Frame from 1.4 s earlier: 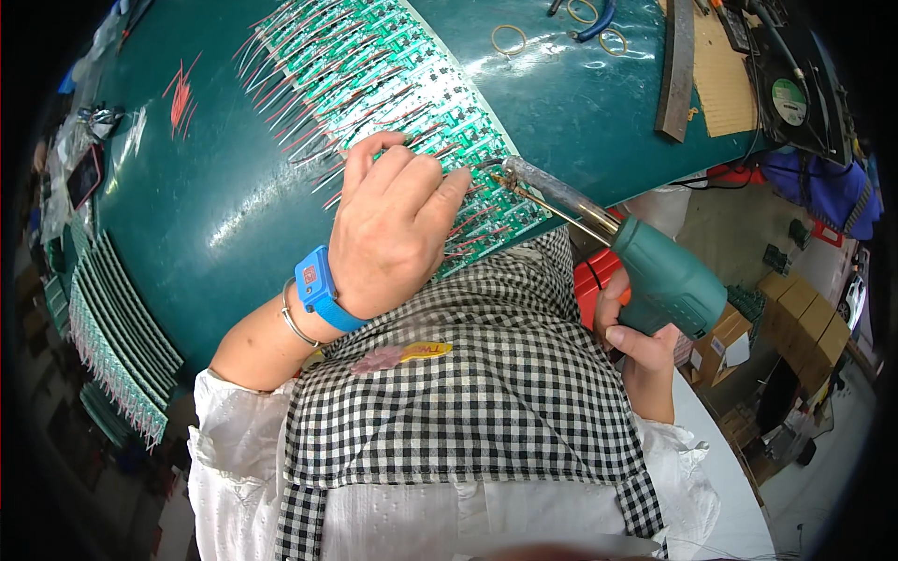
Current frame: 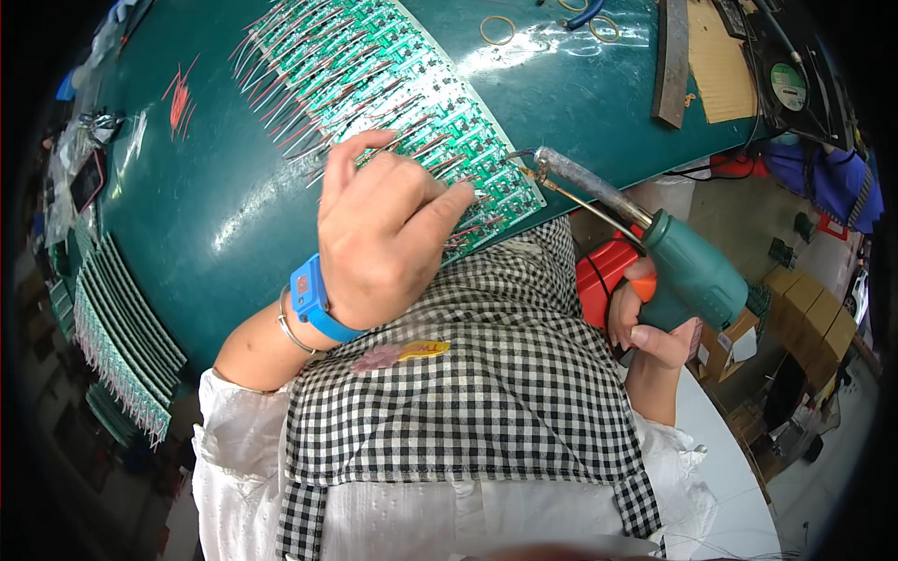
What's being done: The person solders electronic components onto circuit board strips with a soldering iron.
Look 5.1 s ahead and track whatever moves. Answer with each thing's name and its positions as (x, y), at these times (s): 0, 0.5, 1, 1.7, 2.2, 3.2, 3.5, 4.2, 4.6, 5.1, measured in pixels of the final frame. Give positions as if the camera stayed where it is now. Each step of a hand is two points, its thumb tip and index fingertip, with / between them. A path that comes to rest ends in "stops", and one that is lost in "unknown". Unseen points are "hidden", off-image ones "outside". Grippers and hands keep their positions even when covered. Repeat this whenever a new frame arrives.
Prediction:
green soldering gun: (676, 261) (661, 268) (657, 265) (686, 255) (680, 260) (665, 274) (664, 274) (662, 276) (672, 268) (682, 274)
left hand: (434, 201)/(464, 187) (446, 198)/(470, 189) (442, 200)/(470, 192) (446, 196)/(470, 190) (445, 199)/(469, 191) (449, 215)/(477, 206) (453, 217)/(477, 204) (452, 212)/(483, 203) (450, 216)/(479, 204) (427, 239)/(444, 216)
right hand: (638, 332)/(633, 256) (627, 337)/(620, 273) (622, 341)/(623, 279) (645, 329)/(639, 261) (645, 336)/(635, 265) (631, 335)/(634, 291) (630, 338)/(634, 284) (628, 341)/(628, 283) (639, 341)/(628, 275) (644, 340)/(639, 268)

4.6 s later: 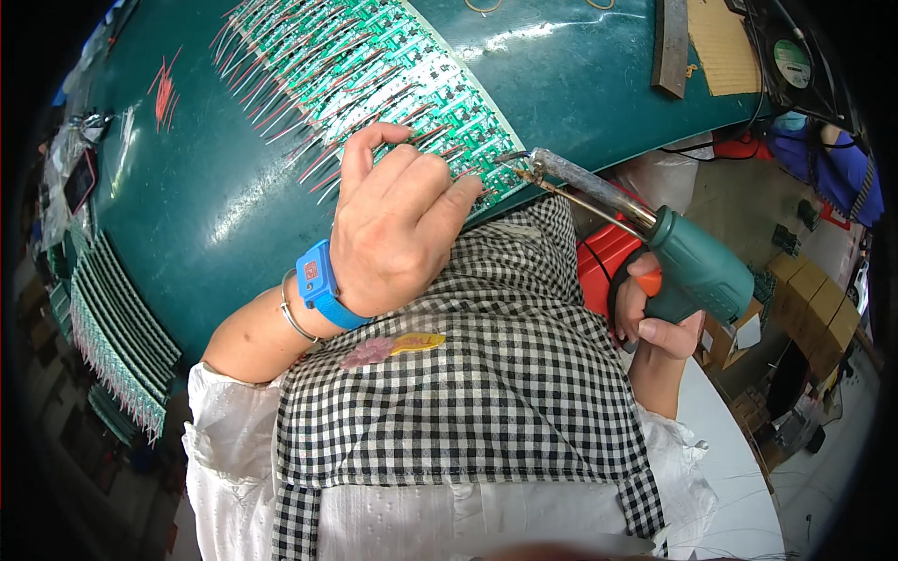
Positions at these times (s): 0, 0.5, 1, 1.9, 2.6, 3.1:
green soldering gun: (683, 254) (694, 261) (675, 275) (695, 262) (742, 196) (763, 115)
left hand: (443, 196)/(473, 182) (415, 221)/(434, 195) (457, 212)/(478, 197) (462, 212)/(480, 193) (455, 236)/(474, 229) outside
right hand: (647, 332)/(636, 261) (653, 330)/(647, 253) (636, 340)/(638, 267) (656, 335)/(645, 257) (702, 290)/(694, 197) (718, 220)/(717, 120)

